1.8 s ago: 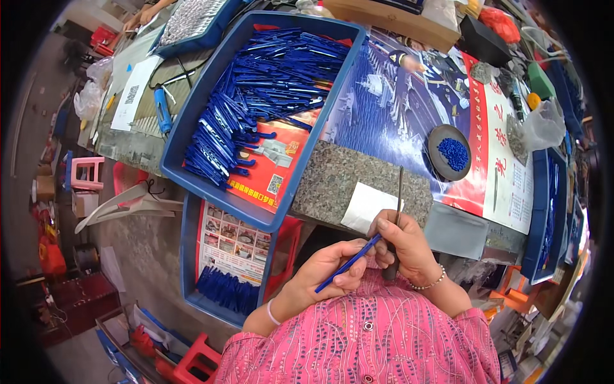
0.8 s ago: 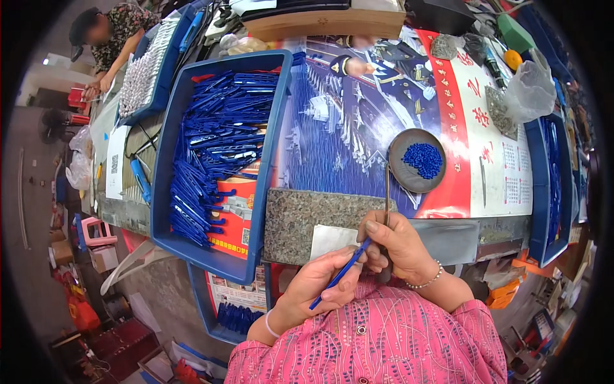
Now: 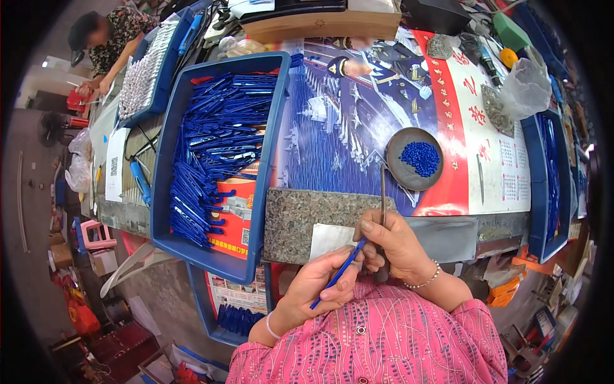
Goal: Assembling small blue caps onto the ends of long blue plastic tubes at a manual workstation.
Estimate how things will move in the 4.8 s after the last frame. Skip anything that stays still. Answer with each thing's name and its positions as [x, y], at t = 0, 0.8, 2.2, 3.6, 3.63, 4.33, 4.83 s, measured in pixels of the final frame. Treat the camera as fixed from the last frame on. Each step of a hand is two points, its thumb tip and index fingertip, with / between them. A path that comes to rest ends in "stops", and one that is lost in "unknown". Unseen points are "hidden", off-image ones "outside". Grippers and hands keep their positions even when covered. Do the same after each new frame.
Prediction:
long blue plastic piece with hooked end: [341, 272] [346, 282] [340, 260] [352, 245] [353, 244] [354, 248] [376, 265]
screwdriver with dark handle: [383, 223] [385, 231] [397, 375] [408, 259] [408, 261] [408, 257] [411, 225]
left hand: [345, 254]/[358, 256] [348, 259]/[363, 266] [344, 253]/[346, 246] [360, 239]/[358, 232] [360, 238]/[358, 232] [362, 237]/[363, 236] [384, 258]/[383, 256]
right hand: [366, 221]/[361, 237] [366, 233]/[362, 244] outside/[343, 365] [409, 276]/[406, 248] [408, 278]/[405, 250] [405, 273]/[402, 248] [399, 232]/[397, 232]

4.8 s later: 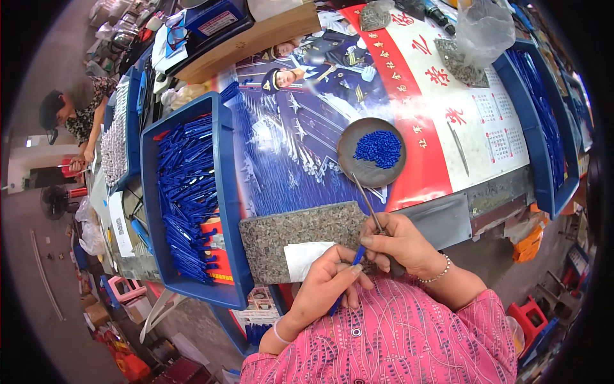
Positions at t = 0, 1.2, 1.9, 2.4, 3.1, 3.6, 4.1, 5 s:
long blue plastic piece with hooked end: [349, 275] [350, 260] [306, 232] [308, 233] [309, 232] stops
screwdriver with dark handle: [379, 227] [378, 210] [360, 242] [361, 243] [362, 243] [363, 244] stops
left hand: [357, 266]/[358, 263] [355, 257]/[364, 260] [312, 231]/[320, 227] [316, 231]/[320, 231] [316, 229]/[318, 229] [316, 230]/[318, 226] [316, 232]/[317, 225] [318, 238]/[311, 230]
right hand: [365, 238]/[367, 237] [364, 226]/[362, 222] [363, 258]/[357, 235] stops

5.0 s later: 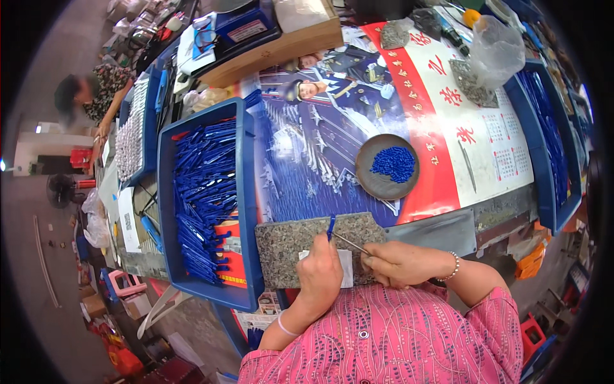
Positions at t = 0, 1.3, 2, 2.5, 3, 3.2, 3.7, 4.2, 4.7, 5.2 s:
long blue plastic piece with hooked end: [328, 241] [324, 252] [345, 269] [346, 267] [342, 280] [334, 269] [316, 268] [312, 255] [315, 255] [323, 257]
screwdriver with dark handle: [373, 256] [383, 262] [368, 230] [370, 228] [372, 228] [386, 236] [371, 268] [362, 267] [363, 266] [369, 268]
left hand: [332, 245]/[326, 237] [329, 253]/[338, 253] [350, 267]/[356, 261] [344, 270]/[352, 261] [343, 269]/[358, 265] [333, 262]/[343, 255] [318, 257]/[329, 252] [315, 255]/[328, 255] [320, 255]/[330, 259] [327, 258]/[327, 258]
right hand: [367, 258]/[374, 268] [372, 273]/[376, 277] [352, 247]/[356, 245] [355, 241]/[355, 239] [357, 243]/[354, 237] [380, 230]/[367, 223] [391, 290]/[378, 269] [384, 286]/[368, 268] [384, 284]/[366, 266] [388, 285]/[375, 269]

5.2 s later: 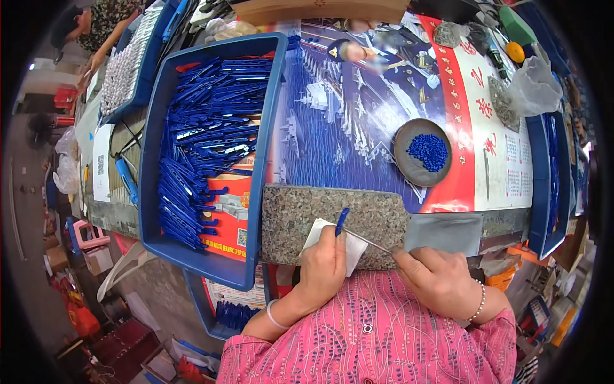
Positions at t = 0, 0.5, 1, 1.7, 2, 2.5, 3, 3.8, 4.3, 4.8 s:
long blue plastic piece with hooked end: [337, 235] [332, 228] [327, 233] [357, 262] [361, 262] [361, 260] [355, 261] [356, 261] [350, 259] [320, 272]
screwdriver with dark handle: [392, 254] [386, 245] [397, 238] [391, 216] [395, 216] [396, 218] [395, 222] [392, 223] [387, 226] [383, 252]
folded white paper: [345, 248] [345, 246] [336, 237] stops
left hand: [343, 237]/[341, 237] [338, 230]/[332, 237] [333, 234]/[345, 238] [358, 266]/[357, 250] [361, 266]/[364, 248] [362, 265]/[361, 250] [356, 263]/[357, 252] [357, 262]/[359, 250] [353, 259]/[353, 248] [323, 266]/[336, 260]
right hand: [409, 275]/[402, 256] [400, 267]/[394, 249] [399, 263]/[393, 248] [375, 242]/[372, 235] [380, 242]/[375, 237] [381, 243]/[375, 232] [376, 255]/[374, 231] [374, 254]/[372, 232] [387, 250]/[385, 225] [401, 275]/[391, 252]

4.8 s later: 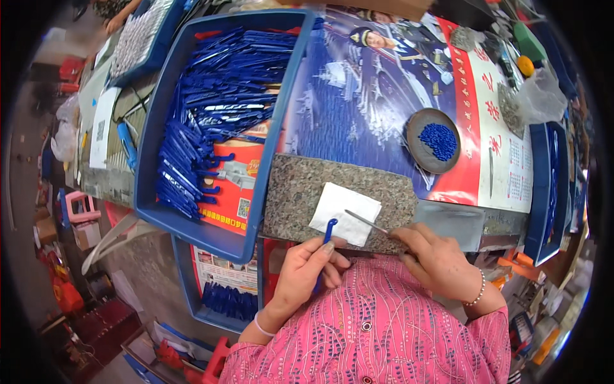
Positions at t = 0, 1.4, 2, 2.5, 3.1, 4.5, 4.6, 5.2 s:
long blue plastic piece with hooked end: [323, 252] [335, 245] [337, 245] [338, 244] [347, 257] [350, 269] [350, 269] [357, 258]
screwdriver with dark handle: [391, 234] [381, 248] [376, 253] [369, 249] [402, 227] [383, 207] stops
left hand: [327, 245]/[341, 241] [341, 246]/[348, 251] [340, 245]/[339, 253] [340, 244]/[340, 251] [353, 259]/[361, 269] [354, 253]/[364, 252] stops
right hand: [408, 260]/[399, 234] [419, 276]/[396, 254] [404, 279]/[391, 254] [400, 275]/[387, 252] [399, 249]/[395, 227] [367, 225]/[368, 228] [366, 225]/[367, 228] [364, 233]/[366, 231]

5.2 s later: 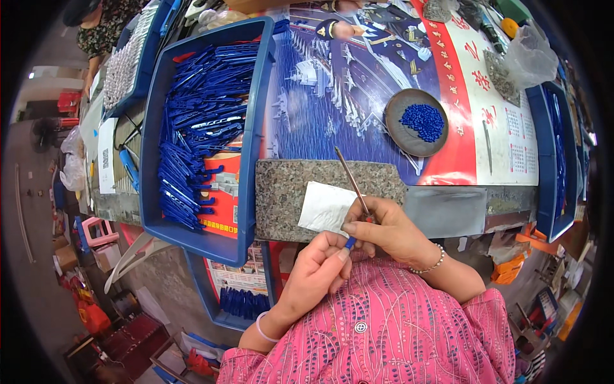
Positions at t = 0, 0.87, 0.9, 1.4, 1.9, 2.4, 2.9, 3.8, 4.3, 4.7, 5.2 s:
long blue plastic piece with hooked end: [344, 252] [335, 250] [335, 250] [335, 245] [333, 236] [340, 235] [354, 243] [353, 245] [357, 236] [357, 227] [353, 244]
screwdriver with dark handle: [362, 202] [358, 206] [358, 206] [357, 204] [402, 196] [480, 142] [454, 137] stops
thin flat metal blade: [488, 148] [488, 148] [488, 148] [488, 148] [488, 148] [488, 148] [485, 125] [409, 230] [403, 247] [379, 263] [409, 207]
left hand: [345, 251]/[350, 249] [342, 254]/[338, 242] [342, 253]/[338, 241] [340, 248]/[338, 238] [336, 238]/[334, 222] [341, 231]/[345, 217] [356, 232]/[365, 219] [354, 232]/[364, 224] [359, 236]/[363, 225] [357, 230]/[361, 220] [355, 234]/[362, 228]
right hand: [348, 227]/[352, 225] [352, 224]/[347, 223] [352, 224]/[347, 223] [357, 232]/[352, 214] [413, 222]/[411, 196] [477, 163]/[485, 147] [493, 138]/[490, 113] [410, 235]/[416, 231] [396, 250]/[401, 245] [374, 268]/[380, 263] [401, 214]/[404, 209]

